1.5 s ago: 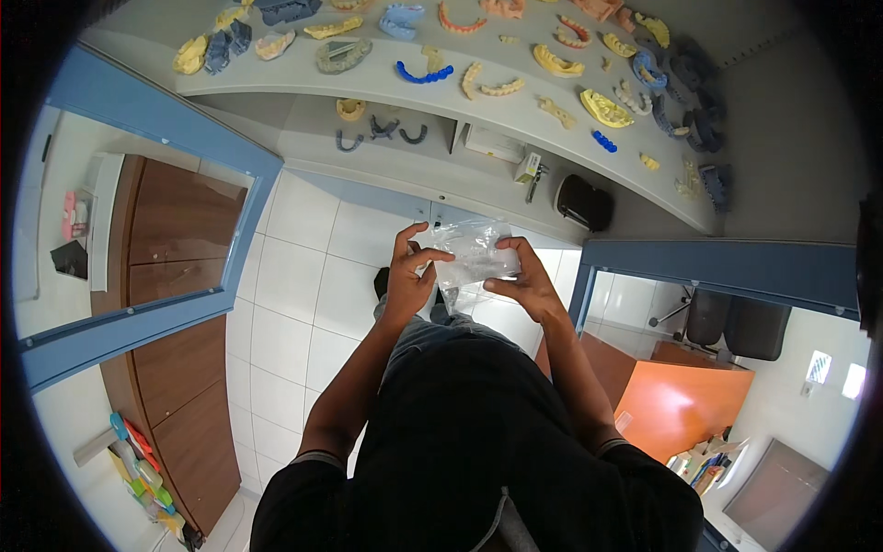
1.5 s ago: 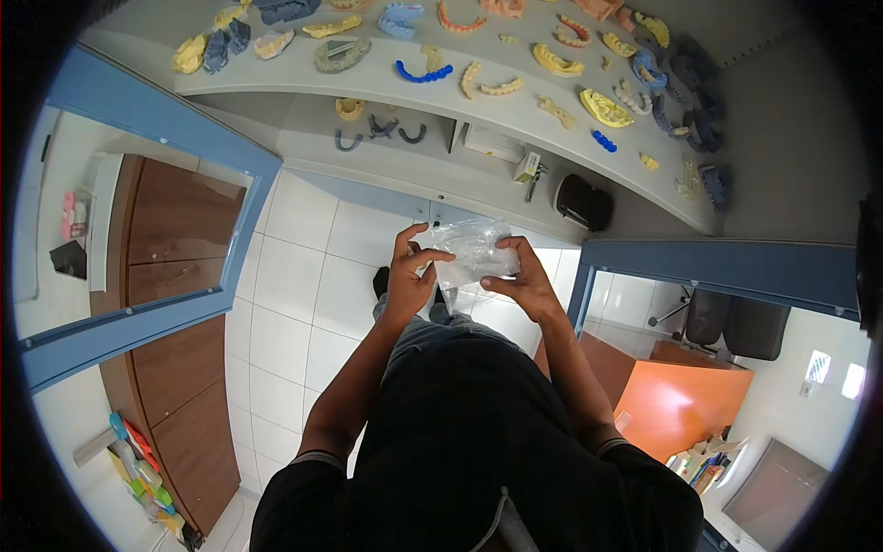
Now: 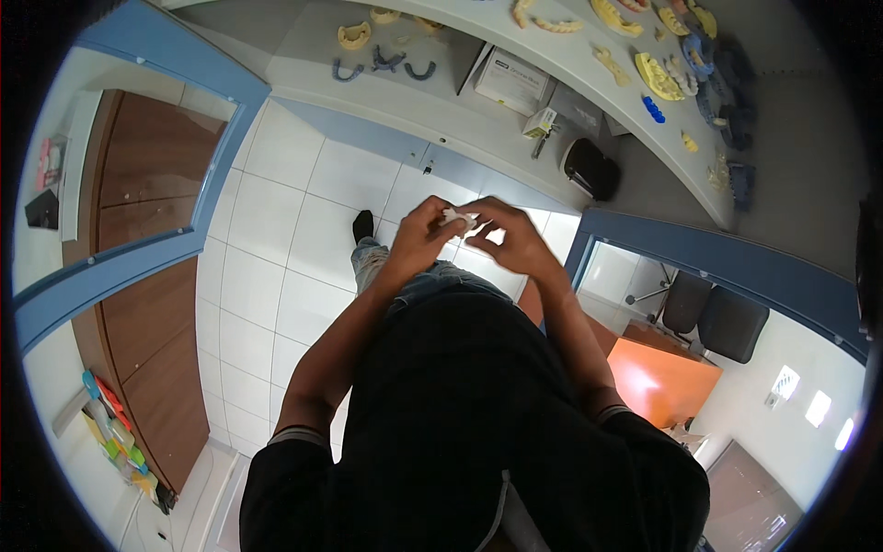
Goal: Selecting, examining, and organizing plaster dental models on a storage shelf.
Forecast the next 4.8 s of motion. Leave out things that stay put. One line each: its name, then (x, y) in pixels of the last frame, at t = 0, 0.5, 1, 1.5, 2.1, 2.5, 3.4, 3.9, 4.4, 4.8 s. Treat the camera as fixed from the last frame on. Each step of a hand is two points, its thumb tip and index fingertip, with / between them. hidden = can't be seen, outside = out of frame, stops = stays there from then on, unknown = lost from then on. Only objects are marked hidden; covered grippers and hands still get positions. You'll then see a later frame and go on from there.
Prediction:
clear plastic bag: (462, 221) (519, 223) (563, 194) hidden hidden hidden hidden hidden hidden hidden
black case with white trim: (590, 170) (590, 170) (588, 169) (585, 165) (589, 168) (578, 114) (567, 106) (588, 147) (599, 167) (601, 161)
left hand: (458, 223)/(452, 213) (431, 229)/(430, 225) (343, 272)/(345, 278) (361, 271)/(358, 271) (362, 270)/(358, 273) (354, 285)/(349, 285) (354, 288)/(351, 291) (358, 281)/(355, 284) (366, 269)/(361, 272) (365, 273)/(359, 274)
right hand: (469, 239)/(462, 211) (509, 220)/(511, 216) (597, 171)/(574, 179) (584, 161)/(586, 164) (600, 171)/(590, 178) (591, 116)/(583, 119) (548, 125)/(559, 112) (574, 164)/(592, 143) (605, 170)/(596, 174) (586, 161)/(584, 175)

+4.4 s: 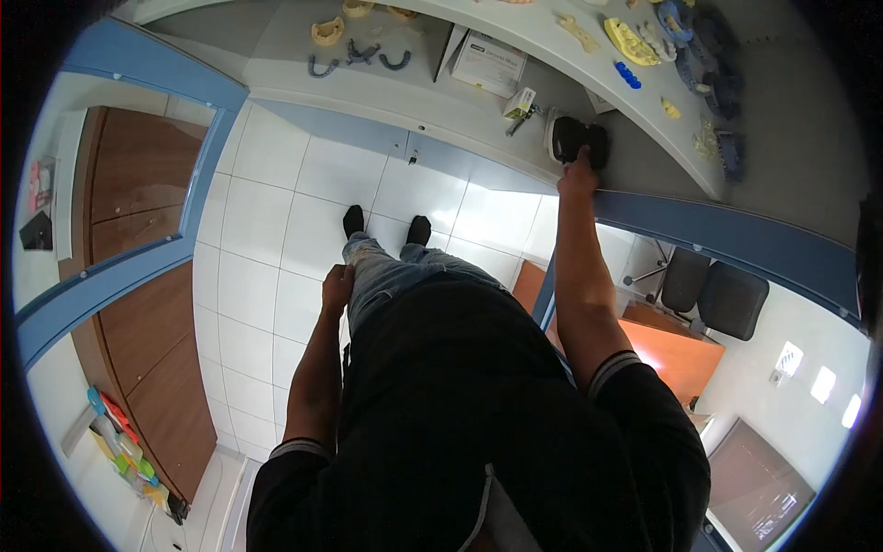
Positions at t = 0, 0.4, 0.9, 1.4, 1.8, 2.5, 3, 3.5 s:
black case with white trim: (578, 142) (580, 136) (576, 123) (581, 128) (572, 124) (581, 129) stops
left hand: (353, 267)/(348, 271) (352, 272)/(347, 273) (348, 276)/(343, 277) (349, 272)/(346, 273) (350, 274)/(346, 276) (349, 274)/(344, 275) (339, 275)/(339, 276) (204, 286)/(189, 289)
right hand: (584, 145)/(575, 150) (563, 137)/(563, 152) (546, 124)/(585, 114) (561, 117)/(592, 118) (546, 111)/(593, 117) (554, 150)/(566, 120) (555, 144)/(573, 117) (475, 312)/(477, 310)

